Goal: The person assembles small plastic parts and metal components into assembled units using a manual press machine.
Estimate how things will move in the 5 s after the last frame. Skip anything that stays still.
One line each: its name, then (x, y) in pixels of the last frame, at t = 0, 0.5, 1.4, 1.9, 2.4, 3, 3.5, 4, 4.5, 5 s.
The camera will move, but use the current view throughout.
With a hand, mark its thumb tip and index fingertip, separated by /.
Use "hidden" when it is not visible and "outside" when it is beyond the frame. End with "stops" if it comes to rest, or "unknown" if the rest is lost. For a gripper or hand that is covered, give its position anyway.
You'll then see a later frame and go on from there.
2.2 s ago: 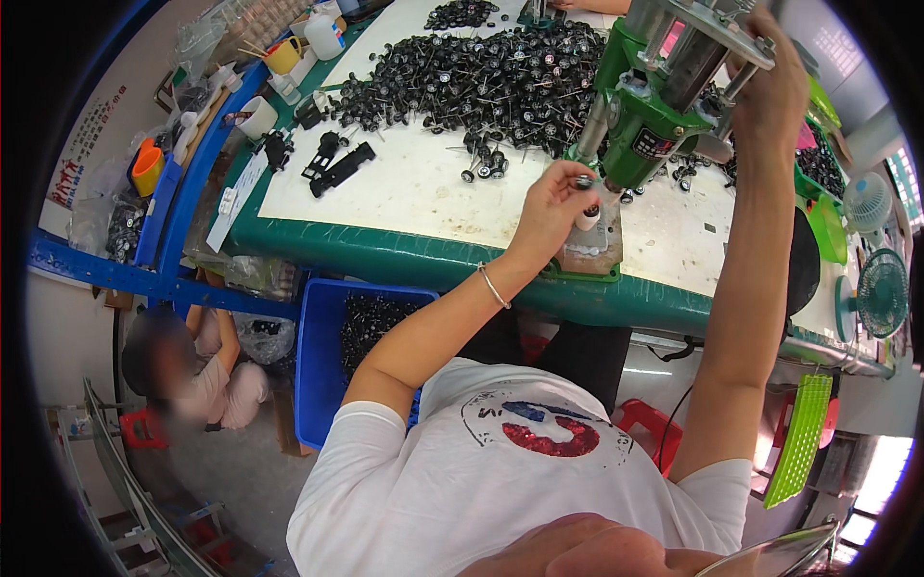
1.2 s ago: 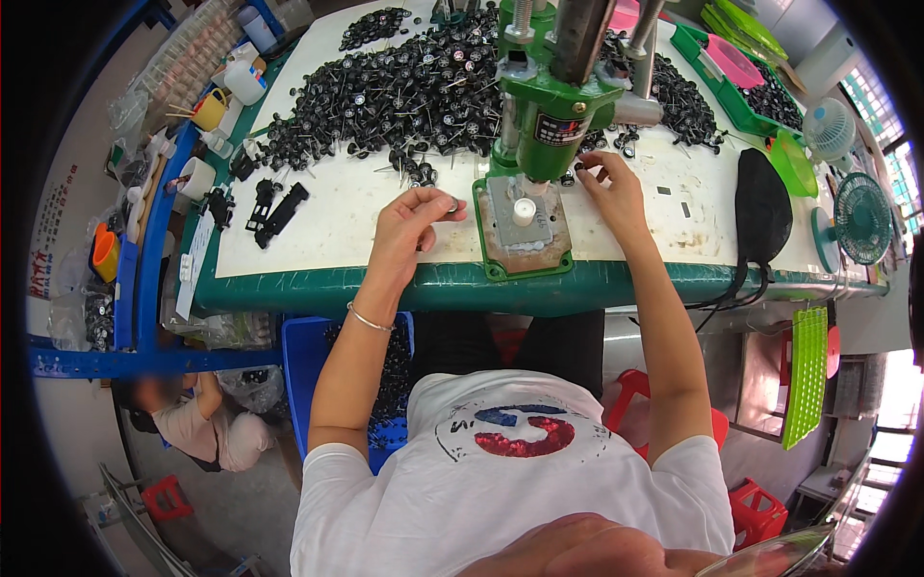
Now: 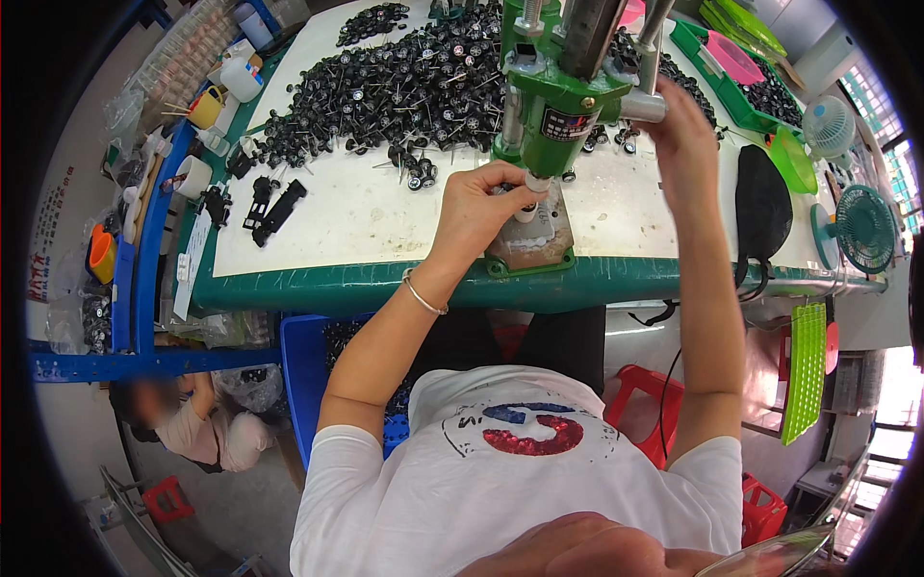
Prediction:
metal press lever: (657, 17) (652, 60) (667, 73) (735, 90) (653, 34) (652, 23) stops
black wheel with axle: (525, 189) (526, 190) (528, 192) (528, 193) (460, 194) hidden hidden hidden hidden hidden
black wheel with axle: hidden hidden hidden hidden hidden (440, 185) (432, 183) (456, 185) (512, 195) (530, 191)
small black wheel: hidden hidden hidden hidden hidden hidden hidden (578, 167) (528, 205) (530, 208)
left hand: (542, 195)/(537, 190) (534, 196)/(529, 191) (534, 198)/(527, 196) (537, 201)/(532, 174) (438, 170)/(442, 169) (437, 192)/(429, 189) (429, 192)/(432, 197) (459, 199)/(463, 193) (509, 210)/(508, 204) (535, 195)/(533, 182)
right hand: (664, 96)/(643, 79) outside outside/(719, 4) (790, 72)/(746, 82) outside (572, 185)/(576, 175) (587, 185)/(596, 176) (575, 179)/(579, 162) (530, 216)/(528, 194) (631, 131)/(625, 109)

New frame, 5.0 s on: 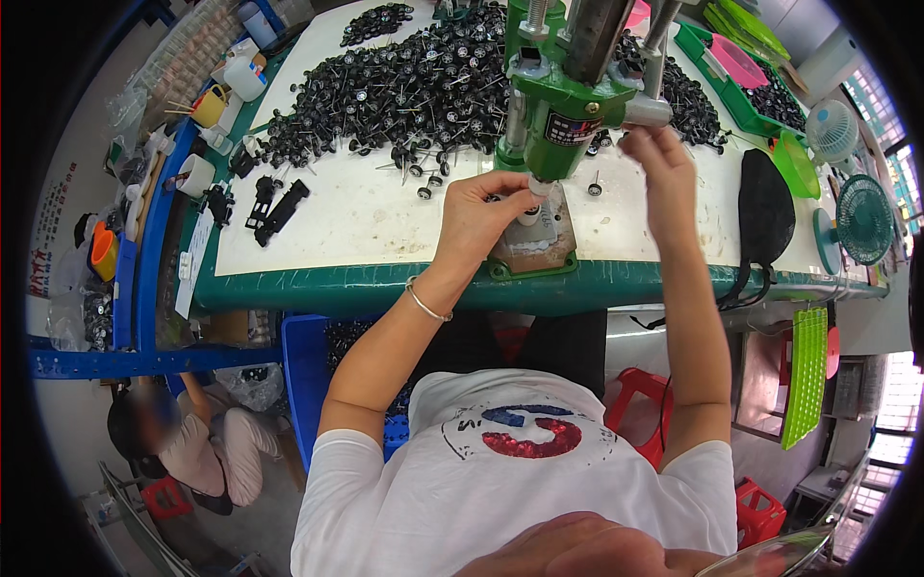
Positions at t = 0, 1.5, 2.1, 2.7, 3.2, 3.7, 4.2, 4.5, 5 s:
metal press lever: (663, 22) (664, 74) (654, 44) stops
black wheel with axle: (595, 189) (595, 189) (596, 187) (543, 228) (475, 181) (488, 176) (496, 186) (497, 178) (508, 183)
small black wheel: hidden hidden hidden hidden hidden hidden hidden (588, 178) (533, 204)
left hand: (537, 197)/(534, 185) (532, 204)/(529, 182) (488, 199)/(499, 197) (536, 233)/(540, 227) (480, 201)/(482, 196) (493, 193)/(491, 191) (502, 201)/(500, 197) (503, 193)/(502, 192) (511, 199)/(510, 192)
right hand: (633, 134)/(627, 112) outside (595, 193)/(596, 177) (554, 225)/(545, 219) (587, 162)/(582, 153) (613, 195)/(614, 179) (614, 184)/(611, 169) (597, 190)/(593, 177) (543, 202)/(535, 190)

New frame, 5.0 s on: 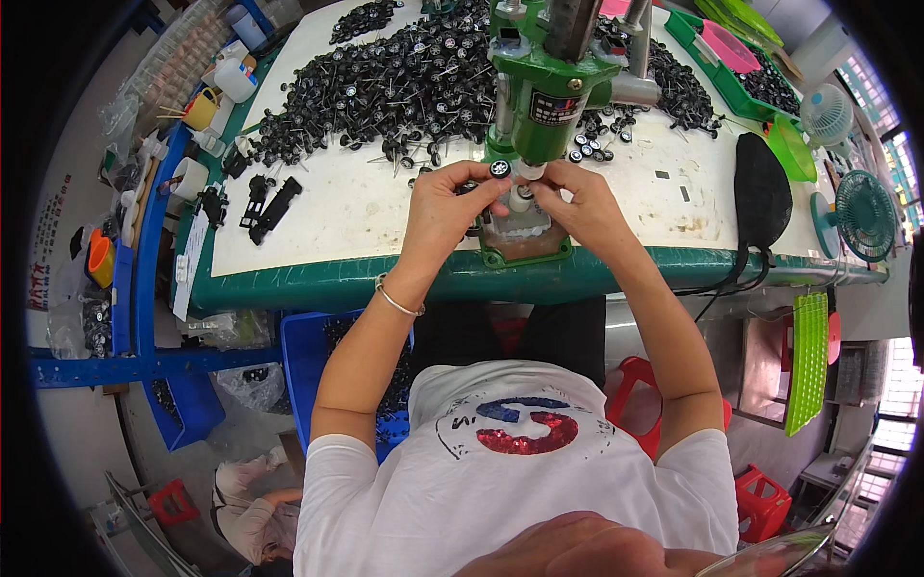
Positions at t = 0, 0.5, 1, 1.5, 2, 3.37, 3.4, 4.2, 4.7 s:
metal press lever: (638, 14) (638, 14) (638, 30) (651, 48) (678, 58) (652, 10) stops
black wheel with axle: (500, 169) (517, 176) (519, 178) (521, 180) (522, 178) hidden hidden hidden hidden
black wheel with axle: hidden hidden hidden hidden hidden (422, 181) (422, 181) (411, 183) (475, 172)
small black wheel: hidden (579, 178) (579, 178) (579, 178) (579, 178) (579, 178) (579, 178) (543, 186) (520, 192)
left hand: (504, 186)/(503, 179) (520, 189)/(520, 181) (524, 183)/(525, 179) (523, 188)/(524, 185) (519, 189)/(520, 183) (332, 344)/(331, 321) (330, 344)/(328, 321) (409, 184)/(404, 187) (478, 187)/(481, 175)
right hand: (537, 189)/(529, 177) (566, 165)/(558, 145) outside unknown

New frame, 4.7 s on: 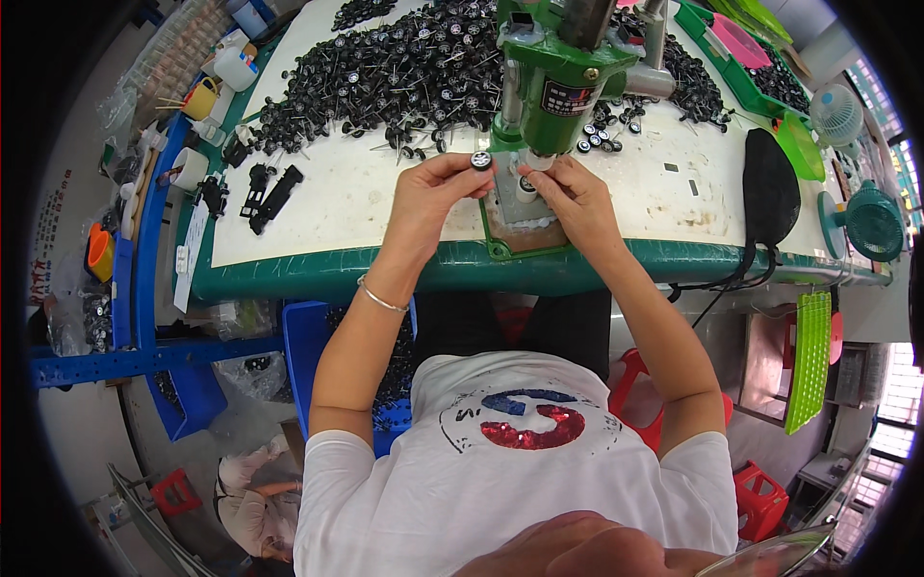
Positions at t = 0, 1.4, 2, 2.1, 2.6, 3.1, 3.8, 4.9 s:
metal press lever: (657, 17) (703, 58) (663, 3) (666, 7) outside outside outside (676, 42)
black wheel with axle: (481, 162) (528, 175) (461, 148) (423, 153) (431, 147) (413, 164) (474, 181) (496, 175)
black wheel with axle: hidden hidden hidden hidden hidden (454, 156) (517, 169) (531, 171)
small black wheel: hidden hidden hidden hidden hidden (586, 152) (528, 186) (529, 188)
left hand: (483, 177)/(486, 165) (532, 182)/(531, 174) (490, 160)/(485, 143) (448, 159)/(444, 145) (444, 153)/(437, 140) (458, 166)/(455, 152) (517, 183)/(515, 174) (534, 181)/(529, 172)

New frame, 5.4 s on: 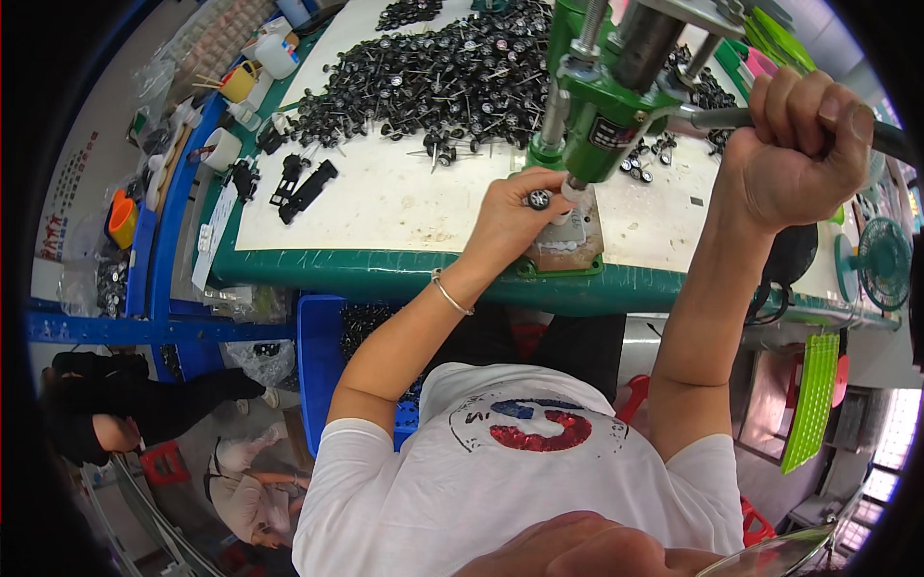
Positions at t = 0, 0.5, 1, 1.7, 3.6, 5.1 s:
metal press lever: (801, 125) (714, 47) (699, 41) (699, 41) (712, 85) (702, 46)
black wheel with axle: (539, 199) (492, 180) (429, 164) (465, 183) (533, 186) (452, 176)
black wheel with axle: (567, 199) (505, 163) (449, 162) hidden (545, 179) (461, 170)
black wheel with axle: hidden hidden hidden (497, 173) (564, 192) hidden
small black wheel: hidden hidden hidden (613, 176) (562, 207) hidden
left hand: (572, 205)/(573, 187) (517, 175)/(519, 164) (451, 168)/(444, 162) (499, 187)/(500, 175) (568, 199)/(565, 188) (487, 173)/(476, 162)
right hand: (866, 115)/(823, 118) outside (689, 133)/(676, 130) (617, 169)/(610, 163) unknown

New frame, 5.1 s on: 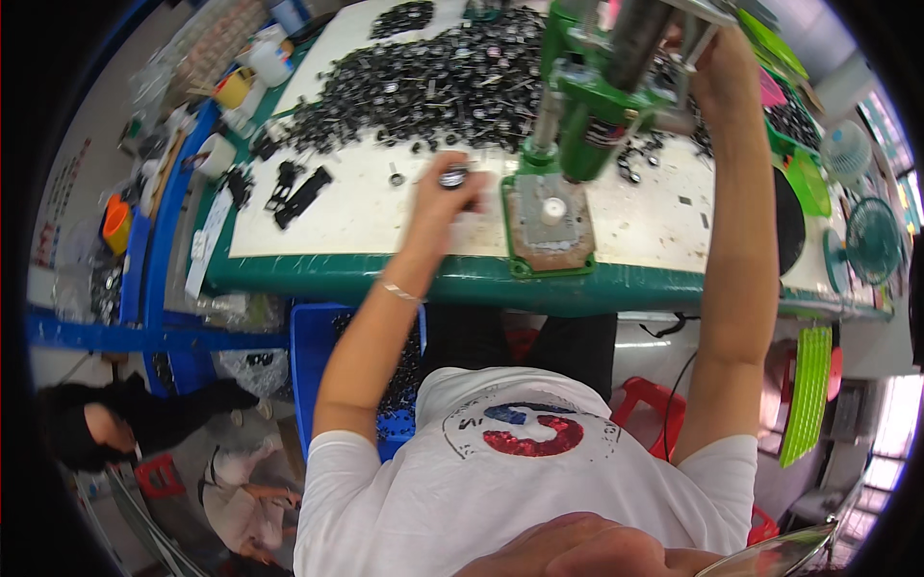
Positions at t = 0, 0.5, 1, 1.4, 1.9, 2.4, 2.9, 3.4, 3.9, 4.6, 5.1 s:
metal press lever: (693, 50) (698, 42) (698, 42) (698, 42) (698, 42) (698, 55) (720, 92) (722, 98) (706, 52) (692, 40) (692, 40)
black wheel with axle: (450, 179) (390, 175) (432, 191) (483, 196) (521, 195) (521, 190) (520, 193) (510, 197) (415, 182) (415, 183) (408, 179)
black wheel with axle: (459, 173) (399, 170) (442, 189) (497, 197) (540, 199) (541, 193) (538, 197) (528, 200) (430, 177) stops
black wheel with axle: hidden hidden (441, 173) (497, 180) (538, 180) (538, 175) (536, 179) (526, 181) (427, 163) (436, 181) (434, 164)
black wheel with axle: (396, 179) (440, 175) (481, 173) (538, 187) (569, 194) (572, 192) (570, 190) (560, 196) hidden hidden hidden
left hand: (485, 176)/(474, 165) (392, 180)/(410, 165) (477, 186)/(476, 175) (533, 201)/(532, 196) (568, 207)/(561, 200) (570, 198)/(558, 192) (565, 205)/(556, 198) (557, 202)/(551, 181) (455, 171)/(452, 168) (423, 185)/(426, 171) (438, 176)/(439, 161)
right hand: outside (614, 163)/(611, 154) (573, 186)/(563, 178) (564, 198)/(556, 190) (677, 111)/(654, 102) outside unknown

